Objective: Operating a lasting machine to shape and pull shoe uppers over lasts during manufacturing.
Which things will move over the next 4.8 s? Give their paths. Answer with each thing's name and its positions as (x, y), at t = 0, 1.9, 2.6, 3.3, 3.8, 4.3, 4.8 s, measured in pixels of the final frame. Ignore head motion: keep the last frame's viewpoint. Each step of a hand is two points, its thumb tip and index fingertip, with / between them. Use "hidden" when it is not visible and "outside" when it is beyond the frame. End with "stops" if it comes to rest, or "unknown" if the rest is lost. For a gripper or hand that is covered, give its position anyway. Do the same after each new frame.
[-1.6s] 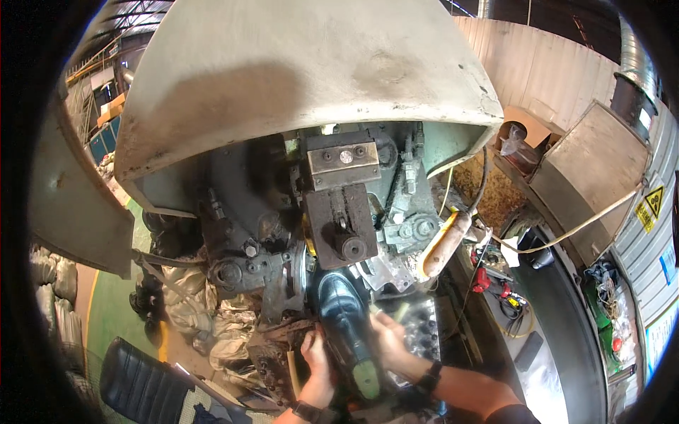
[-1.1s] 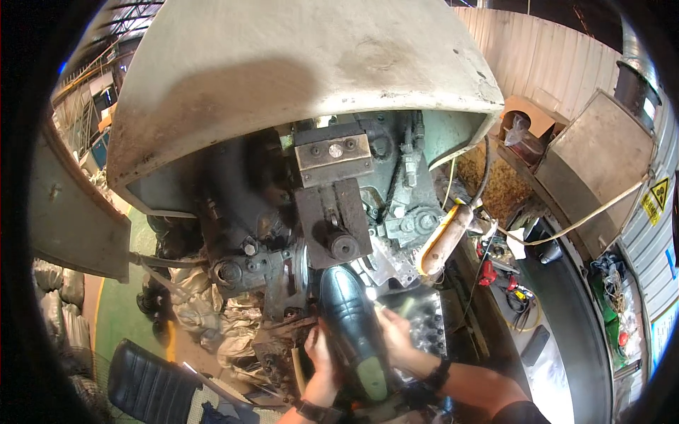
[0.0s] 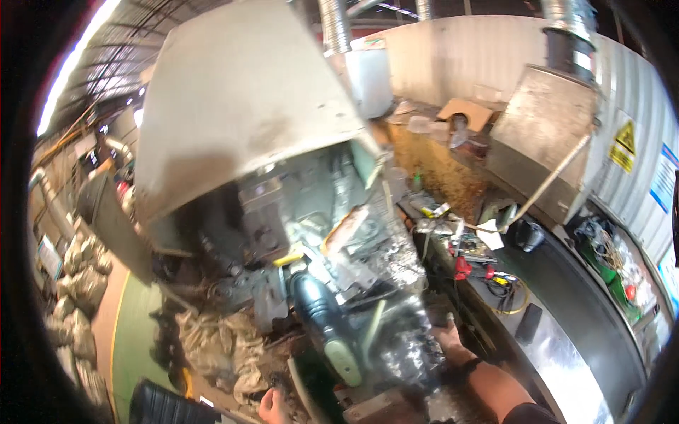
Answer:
black shoe on green last: (324, 323) (324, 323) (324, 323) (324, 323) (286, 372) (450, 373) (541, 355)
left hand: (275, 393)/(272, 390) (515, 260)/(515, 255) (466, 267)/(464, 268) (427, 267)/(427, 260) (312, 353)/(263, 336) (419, 371)/(410, 366) (504, 349)/(505, 351)
right hand: (428, 328)/(435, 321) outside outside (546, 382)/(546, 375) (537, 370)/(536, 364) (539, 358)/(538, 351) (581, 348)/(578, 328)

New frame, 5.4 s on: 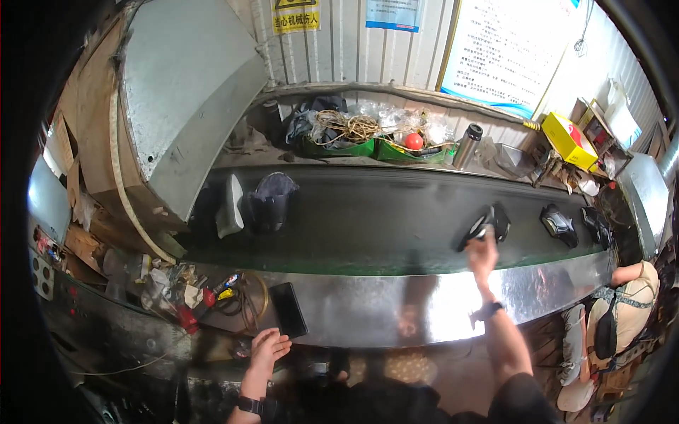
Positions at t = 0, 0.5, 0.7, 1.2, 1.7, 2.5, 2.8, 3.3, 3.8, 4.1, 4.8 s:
black shoe on green last: (486, 226) (509, 221) stops
black leather shoe upper: (271, 201) (271, 201) (281, 195) (373, 264) (367, 268) (418, 287) (432, 294) (435, 303) (360, 317) (370, 327) (363, 335)
green shoe last: (229, 207) (229, 207) (229, 207) (239, 194) (239, 211) (340, 296) (348, 300) (368, 320) (388, 358) (395, 366) (399, 375)
left hand: (274, 332)/(276, 329) (283, 243)/(275, 227) (280, 228)/(276, 188) (258, 219)/(245, 201) (242, 241)/(222, 219) (343, 339)/(355, 328) (367, 359)/(374, 343) (382, 325)/(354, 310) (342, 277)/(342, 282) (342, 283)/(340, 293) (340, 299)/(335, 302)
right hand: (469, 248)/(479, 234) (401, 345)/(402, 311) (404, 313)/(428, 286) (384, 295)/(402, 295) (381, 282)/(396, 284) (427, 326)/(446, 302) (459, 320)/(446, 316) (475, 329)/(469, 321) (391, 377)/(385, 365) (390, 378)/(410, 346) (403, 391)/(410, 345)

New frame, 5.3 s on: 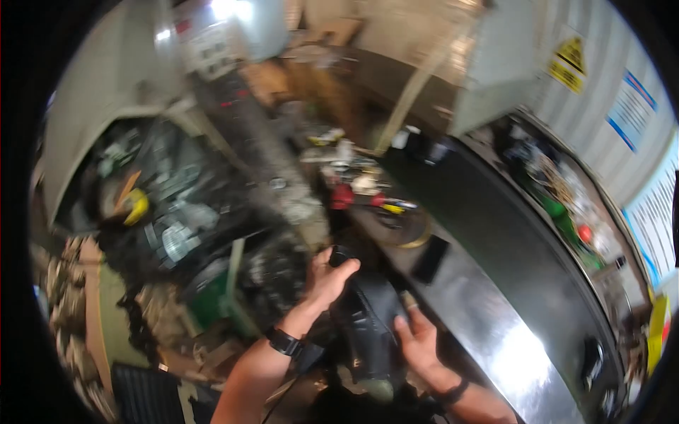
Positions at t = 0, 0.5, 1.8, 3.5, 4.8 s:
black leather shoe upper: (366, 320) (196, 298) (211, 271) (210, 260) (179, 265)
green shoe last: (376, 387) (224, 355) (229, 319) (251, 311) (188, 302)
left hand: (354, 262)/(348, 263) (166, 305)/(184, 307) (196, 285)/(203, 280) (182, 327)/(181, 323) (204, 302)/(164, 283)
right hand: (395, 319)/(403, 299) (213, 294)/(215, 294) (220, 261)/(221, 255) (282, 268)/(287, 255) (241, 290)/(244, 287)

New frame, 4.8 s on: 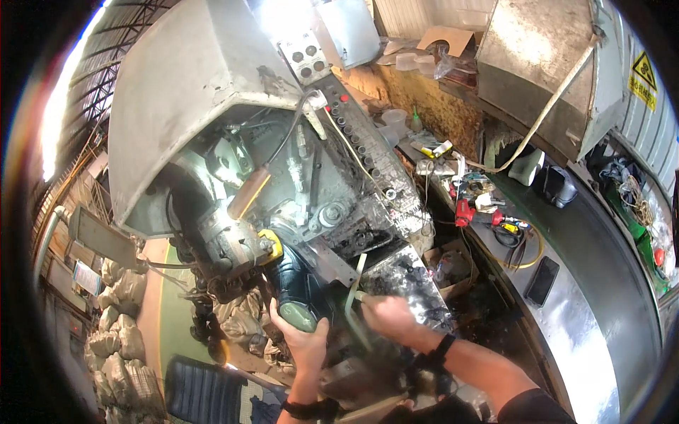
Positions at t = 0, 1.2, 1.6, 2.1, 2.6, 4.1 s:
black leather shoe upper: (294, 278) (294, 279) (294, 281) (301, 273) (297, 281) (609, 386)
green shoe last: (298, 316) (300, 316) (313, 319) (329, 308) (329, 310) (596, 403)
left hand: (326, 321)/(277, 298) (321, 321)/(274, 301) (298, 316)/(286, 300) (302, 316)/(305, 313) (290, 314)/(300, 310) (532, 340)/(531, 336)
right hand: (367, 307)/(368, 304) (367, 304)/(368, 303) (376, 298)/(370, 289) (341, 329)/(357, 276) (325, 331)/(349, 284) (620, 399)/(620, 395)

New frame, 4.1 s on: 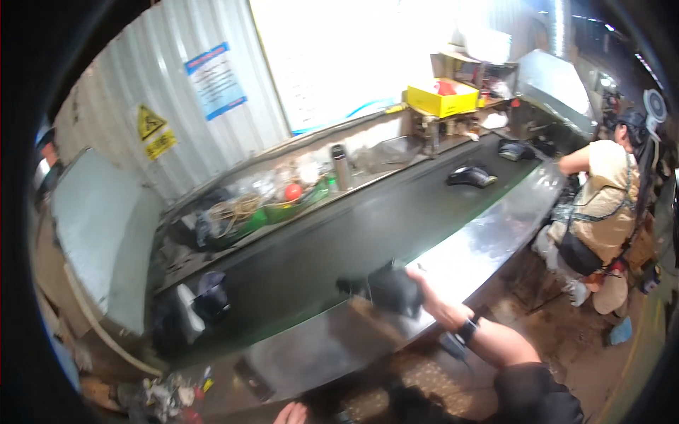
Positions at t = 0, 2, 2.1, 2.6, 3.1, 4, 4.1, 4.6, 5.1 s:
black leather shoe upper: (386, 288) (440, 195) (440, 195) (440, 195) (440, 195) (440, 195) (440, 195) (440, 195) hidden
green shoe last: (408, 291) (418, 192) (418, 192) (418, 192) (418, 192) (418, 192) (418, 192) hidden hidden
black leather shoe upper: (212, 295) (344, 326) (343, 328) (343, 322) (351, 343) (332, 349) (329, 355) (312, 380) outside
green shoe last: (189, 313) hidden hidden (275, 334) (296, 324) hidden hidden hidden outside
left hand: (292, 413)/(294, 406) (202, 325)/(186, 328) (211, 330)/(197, 322) (290, 372)/(286, 350) (288, 323)/(304, 325) (307, 327)/(306, 329) (310, 335)/(293, 339) (268, 364)/(269, 365) outside
right hand: (405, 271)/(405, 263) (346, 329)/(358, 319) (359, 326)/(368, 318) (389, 309)/(376, 316) (384, 350)/(393, 319) (370, 392)/(360, 354) (369, 399)/(356, 358) (360, 401)/(338, 372) outside

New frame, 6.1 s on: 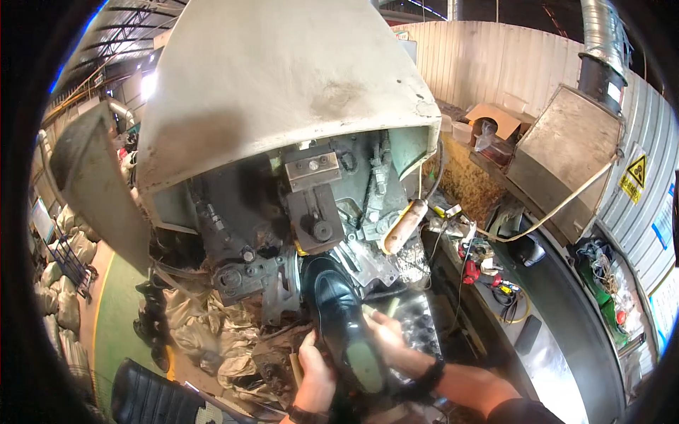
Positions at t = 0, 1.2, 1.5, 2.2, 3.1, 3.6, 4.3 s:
black leather shoe upper: (335, 313) (340, 323) (341, 317) (337, 309) (317, 300) (315, 301) (326, 303)
green shoe last: (364, 367) (373, 377) (373, 374) (369, 372) (338, 342) (336, 345) (344, 353)
left hand: (314, 328)/(329, 323) (313, 326)/(321, 327) (310, 323)/(321, 325) (302, 413)/(300, 411) (366, 352)/(320, 328) (368, 352)/(317, 330) (374, 363)/(323, 343)
right hand: (363, 312)/(358, 308) (363, 303)/(360, 300) (374, 302)/(371, 300) (431, 318)/(454, 305) (394, 351)/(392, 336) (394, 347)/(390, 333) (396, 344)/(393, 333)

